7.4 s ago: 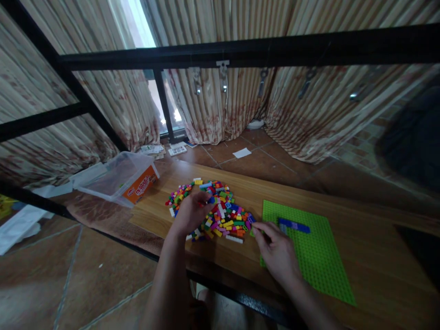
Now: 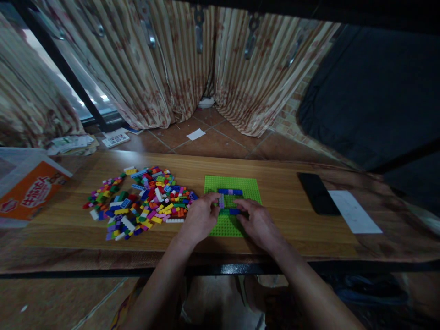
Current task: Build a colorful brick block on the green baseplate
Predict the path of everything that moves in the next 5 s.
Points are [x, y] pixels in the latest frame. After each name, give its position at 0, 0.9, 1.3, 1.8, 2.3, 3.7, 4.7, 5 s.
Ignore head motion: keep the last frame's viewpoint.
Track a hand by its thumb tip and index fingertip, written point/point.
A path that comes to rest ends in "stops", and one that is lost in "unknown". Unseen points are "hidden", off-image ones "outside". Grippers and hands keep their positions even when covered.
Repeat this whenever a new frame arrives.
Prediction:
yellow brick: hidden hidden hidden hidden hidden [129, 173] [130, 172] [219, 192]
left hand: [217, 208]/[224, 198] [228, 207]/[219, 192] [227, 208]/[219, 191] [226, 201]/[216, 186] [235, 208]/[217, 185] [109, 173]/[124, 161] [139, 176]/[139, 174] [229, 193]/[222, 185]
right hand: [240, 215]/[231, 203] [237, 214]/[231, 204] [237, 215]/[229, 204] [258, 196]/[255, 191] [258, 196]/[254, 193] [229, 190]/[227, 188] [227, 191]/[221, 189] [247, 189]/[243, 186]

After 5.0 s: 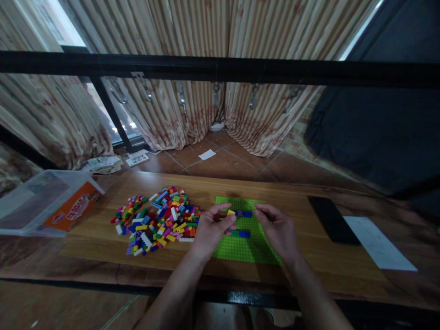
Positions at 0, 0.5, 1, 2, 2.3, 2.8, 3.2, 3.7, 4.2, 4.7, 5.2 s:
yellow brick: [230, 214] [255, 217] [255, 221] [252, 220] stops
left hand: [239, 215]/[233, 207] [255, 220]/[257, 211] [233, 210]/[234, 203] [242, 223]/[246, 220] [242, 223]/[247, 220] [242, 224]/[248, 221] [239, 228]/[250, 218] [241, 230]/[250, 222] [237, 229]/[247, 216] [216, 209]/[223, 201] [162, 195]/[163, 189]
right hand: [256, 211]/[253, 208] [256, 227]/[253, 214] [259, 227]/[255, 218] [256, 218]/[254, 222] [253, 218]/[251, 221] [254, 218]/[251, 221] [254, 218]/[251, 222] [254, 218]/[251, 222] [258, 214]/[255, 221] [250, 220]/[251, 223] [239, 212]/[240, 215]

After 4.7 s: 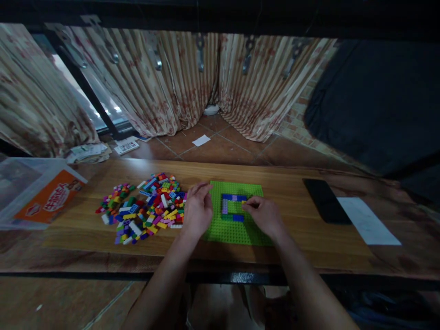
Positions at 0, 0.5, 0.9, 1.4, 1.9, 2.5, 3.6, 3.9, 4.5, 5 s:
small lime green brick: [199, 214] [199, 214] [198, 215] [239, 207] [246, 217] stops
left hand: [208, 195]/[215, 187] [147, 182]/[148, 176] [134, 185]/[136, 181] [141, 185]/[143, 181] [147, 183]/[149, 180] [144, 184]/[146, 181] [243, 235]/[245, 223] stops
right hand: [244, 205]/[245, 208] [232, 197]/[233, 201] [199, 218]/[197, 214] [236, 212]/[235, 205] [248, 222]/[243, 212] [249, 223]/[245, 219] [251, 222]/[243, 204] [251, 218]/[247, 208] [244, 214]/[245, 215] [245, 214]/[245, 217]

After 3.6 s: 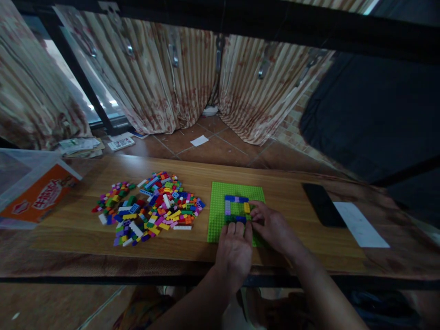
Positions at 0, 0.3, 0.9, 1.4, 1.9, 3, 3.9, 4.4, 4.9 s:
left hand: [246, 237]/[248, 225] [247, 237]/[249, 225] [248, 237]/[249, 225] [247, 234]/[248, 227] [244, 239]/[249, 226] [252, 235]/[252, 220] [162, 184]/[163, 181] [160, 188]/[161, 183] [162, 188]/[163, 185]
right hand: [254, 224]/[247, 205] [255, 220]/[250, 209] [248, 216]/[248, 216] [248, 215]/[248, 219] [259, 204]/[259, 211] [250, 198]/[249, 204] [194, 226]/[186, 228] [204, 214]/[196, 214] [209, 215]/[202, 213]

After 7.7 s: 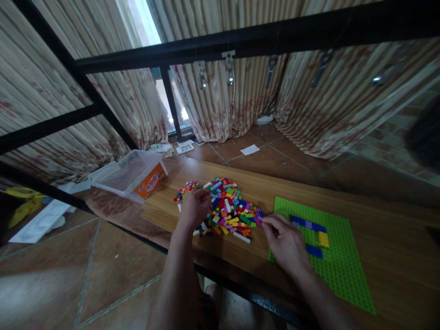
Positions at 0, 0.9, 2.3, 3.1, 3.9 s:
red brick: hidden hidden [267, 218] [261, 218] [255, 227]
left hand: [209, 199]/[213, 196] [222, 209]/[229, 206] [262, 212]/[262, 215] [225, 201]/[231, 199] [231, 196]/[239, 187]

